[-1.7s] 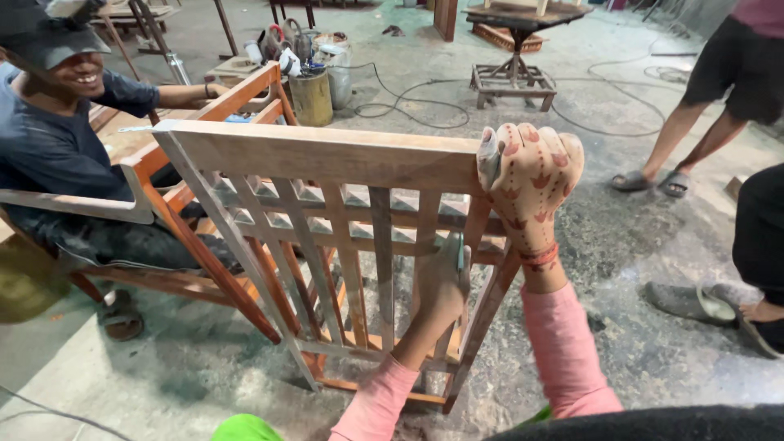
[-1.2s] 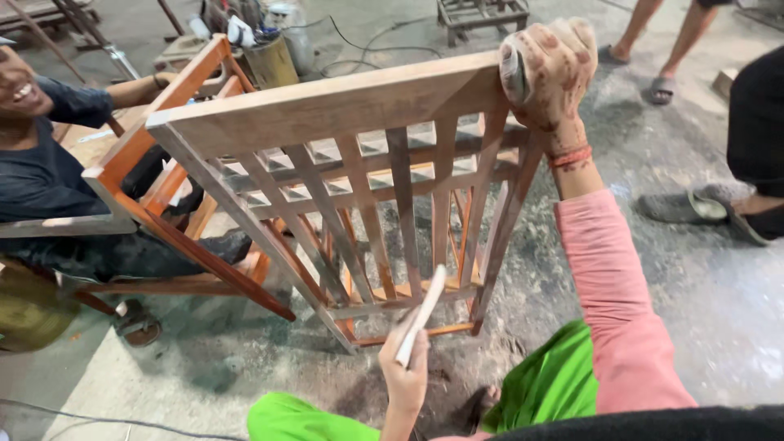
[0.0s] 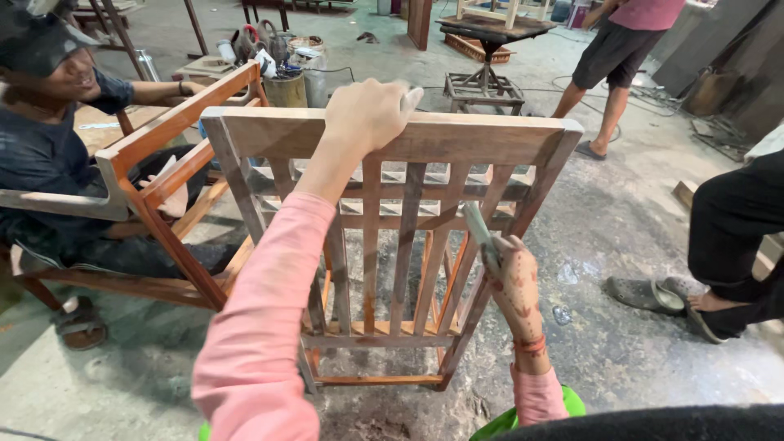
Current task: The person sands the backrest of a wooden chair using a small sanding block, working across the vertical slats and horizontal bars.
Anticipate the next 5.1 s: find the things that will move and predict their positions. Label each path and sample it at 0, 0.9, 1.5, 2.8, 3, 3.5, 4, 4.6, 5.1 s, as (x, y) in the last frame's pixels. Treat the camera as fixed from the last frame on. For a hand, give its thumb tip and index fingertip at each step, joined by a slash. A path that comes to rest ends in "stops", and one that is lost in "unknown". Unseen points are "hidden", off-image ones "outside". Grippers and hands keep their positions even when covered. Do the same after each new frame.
wooden chair with slatted backrest: (387, 233) (396, 236) (394, 238) (400, 240) (400, 236) (401, 231) (394, 216) stops
flat sanding block: (481, 238) (473, 235) (470, 225) (472, 224) (472, 216) (471, 216) (462, 212) (471, 224) (464, 220)
left hand: (419, 88)/(400, 87) (419, 100)/(394, 116) (414, 104)/(393, 120) (412, 98)/(398, 122) (412, 94)/(396, 123) (414, 94)/(401, 119) (410, 88)/(395, 120) (419, 92)/(402, 121) (410, 108)/(399, 122)
right hand: (484, 254)/(482, 247) (459, 251)/(473, 224) (461, 218)/(458, 212) (466, 227)/(463, 207) (464, 219)/(464, 207) (458, 215)/(454, 215) (448, 217)/(450, 209) (445, 208)/(448, 199) (439, 202)/(442, 192)

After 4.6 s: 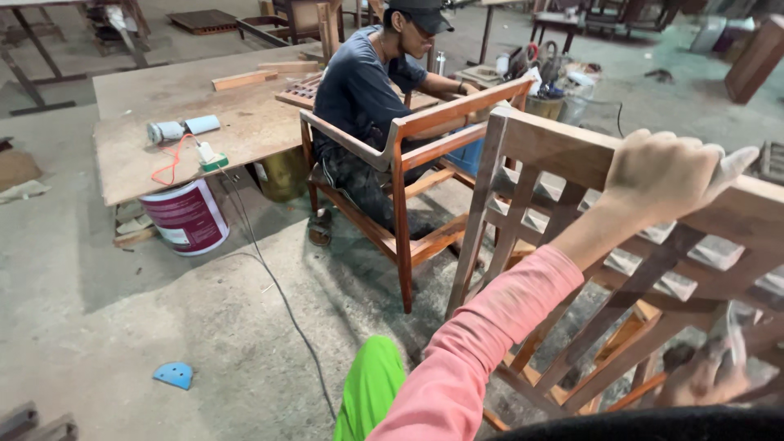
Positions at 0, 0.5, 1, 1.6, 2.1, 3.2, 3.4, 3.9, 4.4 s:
wooden chair with slatted backrest: (619, 282) (617, 280) (628, 283) (643, 288) (649, 285) (650, 286) (655, 280) (642, 282) (669, 283)
flat sanding block: (731, 343) (721, 333) (735, 335) (754, 339) (771, 358) (735, 345) (741, 336) outside outside
left hand: (750, 155)/(698, 180) (720, 168)/(691, 179) unknown
right hand: (698, 303)/(709, 295) (692, 291)/(705, 282) (658, 275)/(673, 266) (725, 334)/(754, 322) (749, 352)/(769, 335) (726, 339)/(719, 330) (733, 333)/(736, 322) outside outside

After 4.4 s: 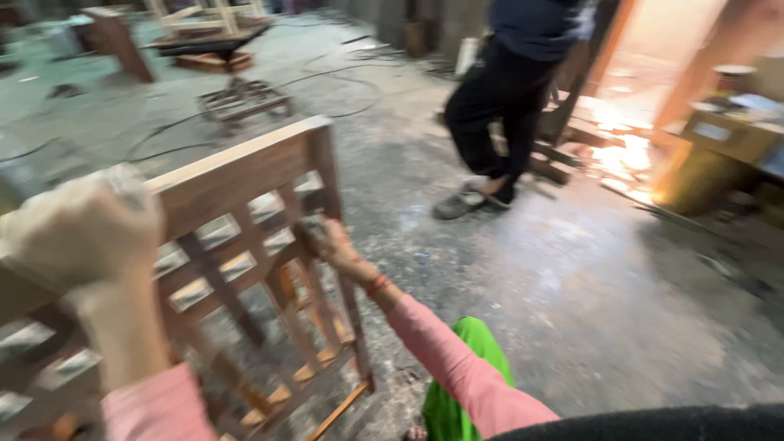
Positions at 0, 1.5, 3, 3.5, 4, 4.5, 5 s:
wooden chair with slatted backrest: (214, 288) (214, 293) (209, 299) (213, 301) (202, 298) (177, 306) (173, 310)
flat sanding block: (314, 229) (319, 237) (311, 242) (308, 252) (324, 233) stops
left hand: (114, 190)/(109, 212) (116, 210)/(118, 229) (133, 214)/(136, 232) (148, 197)/(147, 216) (126, 174)/(126, 195) (103, 161)/(97, 193) (100, 160)/(96, 189)
right hand: (307, 231)/(302, 233) (306, 233)/(302, 238) (303, 252)/(298, 242) (310, 267)/(302, 254) (332, 227)/(325, 229) (320, 237)/(305, 219) (323, 243)/(307, 215)

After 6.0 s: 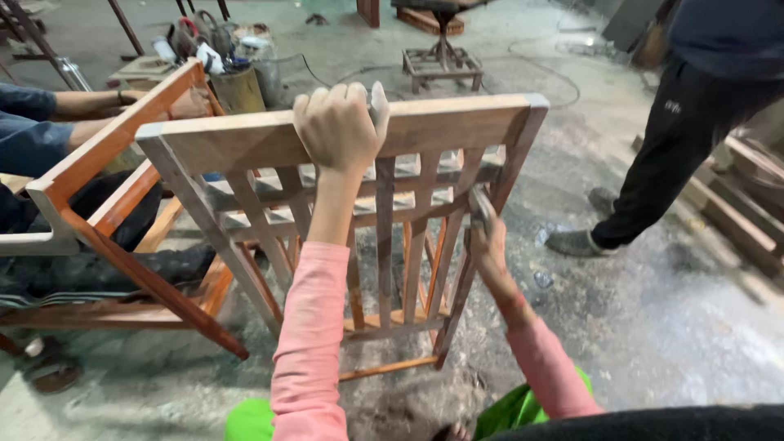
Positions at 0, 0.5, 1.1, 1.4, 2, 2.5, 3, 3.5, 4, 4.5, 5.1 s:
flat sanding block: (481, 211) (486, 226) (478, 198) (476, 203) (481, 197) (482, 206) (472, 205) (475, 210) (477, 198) (473, 202) (481, 212)
left hand: (377, 84)/(359, 107) (377, 92)/(358, 114) (377, 94)/(358, 116) (379, 96)/(358, 116) (375, 92)/(357, 112) (378, 91)/(358, 111) (376, 90)/(354, 112) (379, 98)/(357, 117) (378, 96)/(356, 113) (382, 101)/(356, 120) (382, 105)/(361, 121)
right hand: (478, 223)/(475, 196) (492, 248)/(483, 220) (477, 209)/(471, 204) (478, 212)/(474, 205) (481, 207)/(474, 198) (498, 228)/(480, 203) (484, 225)/(469, 200) (483, 224)/(473, 203) (480, 205)/(472, 194) (472, 204)/(470, 204) (483, 223)/(478, 214)

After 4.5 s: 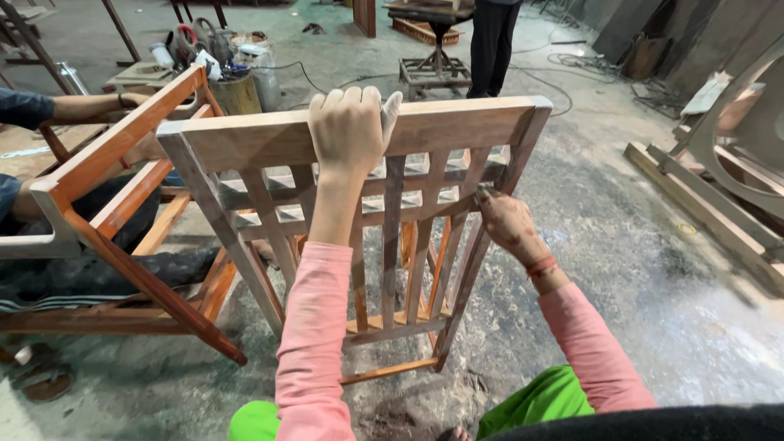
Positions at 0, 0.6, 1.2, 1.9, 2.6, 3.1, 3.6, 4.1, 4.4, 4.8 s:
wooden chair with slatted backrest: (374, 220) (378, 228) (379, 218) (370, 223) (370, 223) (366, 226) (379, 226) (376, 206) (371, 205) (377, 201)
flat sanding block: (483, 196) (491, 206) (488, 199) (439, 353) (414, 381) (420, 390) (449, 304) (486, 223) (500, 217) (499, 215)
left hand: (397, 95)/(370, 114) (397, 98)/(375, 115) (394, 90)/(375, 109) (439, 391)/(441, 387) (420, 400)/(416, 408) (417, 405)/(413, 398) (442, 326)/(440, 317) (489, 237)/(486, 217) (511, 221)/(501, 196) (513, 221)/(502, 200)
right hand: (483, 198)/(479, 198) (494, 217)/(488, 208) (499, 221)/(485, 197) (478, 261)/(470, 244) (491, 216)/(483, 201) (458, 118)/(488, 100) (471, 116)/(505, 105) (478, 130)/(515, 112) (483, 139)/(508, 117) (483, 140)/(517, 123)

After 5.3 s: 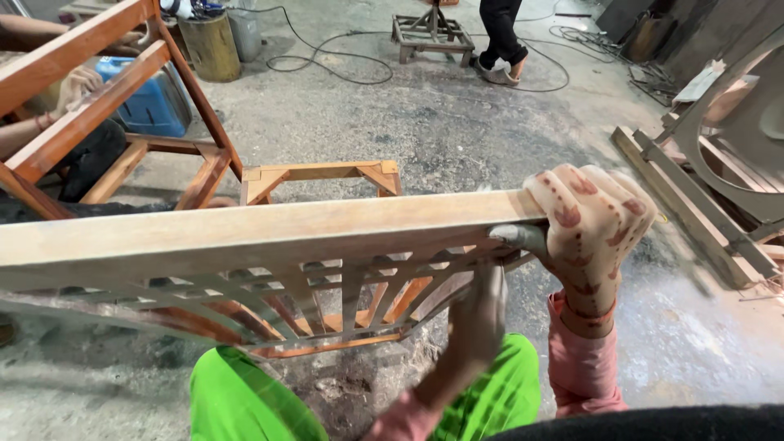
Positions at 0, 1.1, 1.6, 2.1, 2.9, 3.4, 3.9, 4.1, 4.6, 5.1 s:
wooden chair with slatted backrest: (325, 290) (333, 322) (335, 310) (328, 286) (330, 269) (328, 274) (330, 265) (330, 261) (318, 264) (331, 261)
flat sanding block: (492, 288) (501, 290) (494, 311) (383, 376) outside outside outside outside (345, 433) (460, 302)
left hand: (500, 285)/(500, 258) (511, 287)/(504, 275) (487, 342)/(503, 315) (358, 415)/(371, 406) outside outside outside outside outside/(332, 430) (451, 324)/(438, 329)
right hand: (498, 201)/(543, 214) (494, 236)/(542, 225) (493, 225)/(538, 201) (455, 173)/(493, 147) (474, 225)/(519, 190) (480, 236)/(509, 206) (460, 260)/(458, 247) (459, 269)/(451, 257) (465, 281)/(457, 268) (494, 280)/(500, 259)

